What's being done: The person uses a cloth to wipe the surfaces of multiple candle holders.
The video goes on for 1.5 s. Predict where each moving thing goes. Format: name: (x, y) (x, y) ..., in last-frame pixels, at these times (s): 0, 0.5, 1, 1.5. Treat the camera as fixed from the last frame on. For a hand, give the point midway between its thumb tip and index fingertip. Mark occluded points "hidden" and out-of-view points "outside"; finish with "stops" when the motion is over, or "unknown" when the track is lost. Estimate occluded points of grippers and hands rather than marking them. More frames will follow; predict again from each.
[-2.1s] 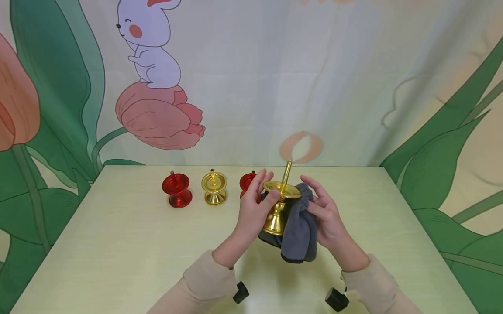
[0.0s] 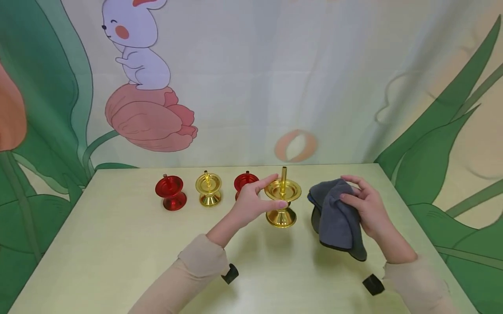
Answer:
gray cloth: (336, 216) (412, 215) (354, 214) hidden
right hand: (333, 184) (397, 180) (348, 184) unknown

